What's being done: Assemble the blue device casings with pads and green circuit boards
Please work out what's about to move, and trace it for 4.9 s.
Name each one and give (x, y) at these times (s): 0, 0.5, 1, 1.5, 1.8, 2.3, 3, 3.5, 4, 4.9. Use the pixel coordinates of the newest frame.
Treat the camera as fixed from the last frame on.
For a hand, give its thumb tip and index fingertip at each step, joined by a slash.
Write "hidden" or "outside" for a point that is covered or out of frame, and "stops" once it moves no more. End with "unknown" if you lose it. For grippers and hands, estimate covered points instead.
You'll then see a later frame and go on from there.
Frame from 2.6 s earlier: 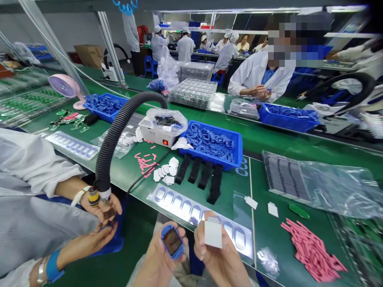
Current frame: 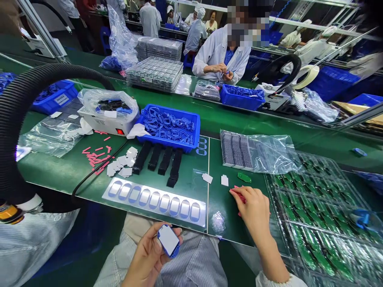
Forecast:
blue device casing with screen: (169, 242) (170, 244) (179, 246) (179, 247) (180, 246) (179, 245) (175, 240) (171, 243) (169, 249) (174, 228)
white pad: (168, 239) (170, 241) (178, 243) (178, 244) (179, 242) (179, 242) (174, 240) (170, 243) (166, 252) hidden
pink connector strip: hidden (234, 192) (194, 248) (197, 248) (194, 249) (185, 257) (186, 243) (181, 247) hidden hidden
left hand: (162, 237)/(168, 225) (164, 236)/(171, 225) (169, 239)/(180, 227) (169, 239)/(180, 227) (171, 237)/(182, 226) (170, 236)/(181, 227) (168, 249)/(169, 226) (161, 264)/(163, 231) (167, 269)/(178, 259) (174, 228)/(176, 221)
right hand: (232, 190)/(232, 192) (240, 195)/(239, 188) (202, 242)/(197, 248) (204, 243)/(200, 246) (200, 243)/(195, 247) (203, 246)/(189, 253) (183, 257)/(183, 229) (177, 262)/(179, 234) (169, 267)/(171, 249) (196, 225)/(189, 216)

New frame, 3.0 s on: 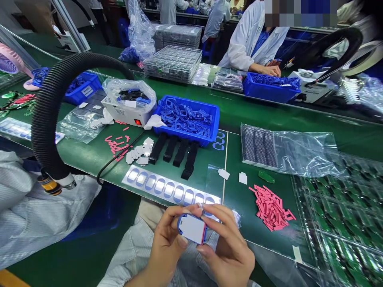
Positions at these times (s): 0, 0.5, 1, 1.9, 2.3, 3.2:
blue device casing with screen: (192, 229) (188, 231) (185, 236) (188, 217) (192, 208) hidden
white pad: (191, 228) (187, 231) (182, 238) hidden hidden hidden
blue oval faceplate: hidden hidden hidden (216, 150) (215, 158) (215, 186)
clear film sheet with blue faceplates: (217, 167) (217, 167) (217, 167) (215, 168) (214, 173) (209, 196)
left hand: (185, 236)/(186, 214) (178, 248)/(181, 218) (182, 254)/(193, 246) (188, 217)/(190, 211) (188, 202)/(192, 198) unknown
right hand: (200, 246)/(201, 219) (193, 249)/(197, 223) (184, 252)/(187, 236) (210, 218)/(203, 208) (209, 232)/(202, 225) (219, 192)/(222, 185)

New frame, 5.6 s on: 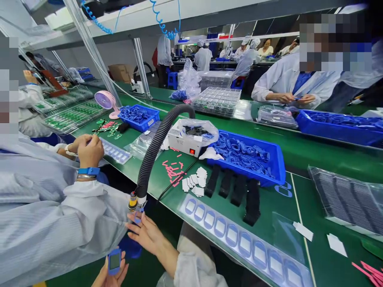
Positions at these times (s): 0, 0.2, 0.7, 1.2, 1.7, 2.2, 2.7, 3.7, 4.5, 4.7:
blue device casing with screen: (114, 261) (128, 222) (121, 229) (165, 234) (248, 261) (274, 270) (272, 264) (278, 271) (307, 277) (310, 286)
blue oval faceplate: (138, 221) (142, 223) (138, 228) (198, 245) (300, 272) outside outside (287, 274) (311, 278) outside
left hand: (113, 251)/(112, 238) (132, 221)/(129, 210) (124, 231)/(122, 218) (164, 227)/(166, 224) (239, 249)/(253, 248) (259, 253)/(272, 252) (253, 247)/(276, 249) (282, 279)/(271, 256) outside/(307, 268) outside/(312, 283)
right hand: (142, 211)/(134, 214) (145, 217)/(140, 219) (142, 218)/(135, 222) (205, 243)/(189, 239) (311, 269)/(278, 257) outside/(316, 281) outside/(316, 274) outside/(287, 256) (295, 286)/(306, 257) outside/(323, 271)

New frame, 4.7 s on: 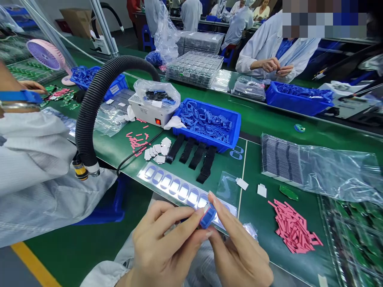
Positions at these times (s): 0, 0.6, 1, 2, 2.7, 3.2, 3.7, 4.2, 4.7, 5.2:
blue device casing with screen: (207, 217) (212, 240) (206, 234) (203, 228) (202, 222) (203, 213) (206, 229) (204, 235) (210, 227) (221, 252)
white pad: hidden (212, 232) hidden hidden hidden hidden hidden (203, 231) (212, 227) (221, 252)
pink connector strip: hidden (212, 236) hidden hidden hidden hidden hidden hidden (202, 230) (221, 266)
blue oval faceplate: (210, 218) (212, 245) (206, 237) (203, 231) (202, 225) (204, 215) (206, 232) hidden hidden hidden
left hand: (200, 226)/(205, 214) (204, 241)/(209, 234) (209, 233)/(212, 230) (202, 230)/(203, 227) (196, 221)/(201, 225) (198, 215)/(203, 213) (199, 228)/(205, 222) (198, 235)/(200, 226) (211, 259)/(190, 191) (218, 236)/(227, 219)
right hand: (206, 221)/(216, 204) (219, 236)/(210, 226) (211, 235)/(206, 227) (212, 228)/(208, 221) (209, 227)/(205, 224) (199, 220)/(207, 203) (207, 226)/(208, 224) (215, 231)/(210, 221) (216, 227)/(215, 216) (240, 233)/(228, 219)

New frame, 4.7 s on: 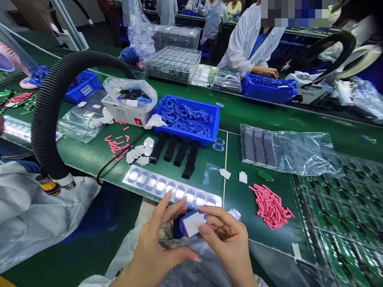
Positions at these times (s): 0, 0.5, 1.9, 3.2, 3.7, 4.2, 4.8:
blue device casing with screen: (193, 223) (204, 246) (188, 217) (186, 220) (186, 214) (191, 222) (194, 221)
white pad: (194, 223) (204, 246) (190, 217) hidden hidden hidden hidden
pink connector strip: (185, 228) (203, 260) (195, 226) hidden hidden hidden hidden
green circuit board: hidden hidden (203, 205) (192, 222) (187, 219) (191, 229) (196, 229)
left hand: (193, 255)/(169, 191) (199, 231)/(209, 212) (184, 211)/(191, 201) (189, 234)/(189, 210) (186, 222)/(184, 208) (185, 225)/(190, 212) (191, 222)/(195, 212)
right hand: (198, 222)/(197, 211) (220, 224)/(210, 211) (208, 212)/(204, 198) (196, 232)/(192, 214) (197, 228)/(188, 216) (195, 225)/(190, 220) (201, 227)/(194, 219)

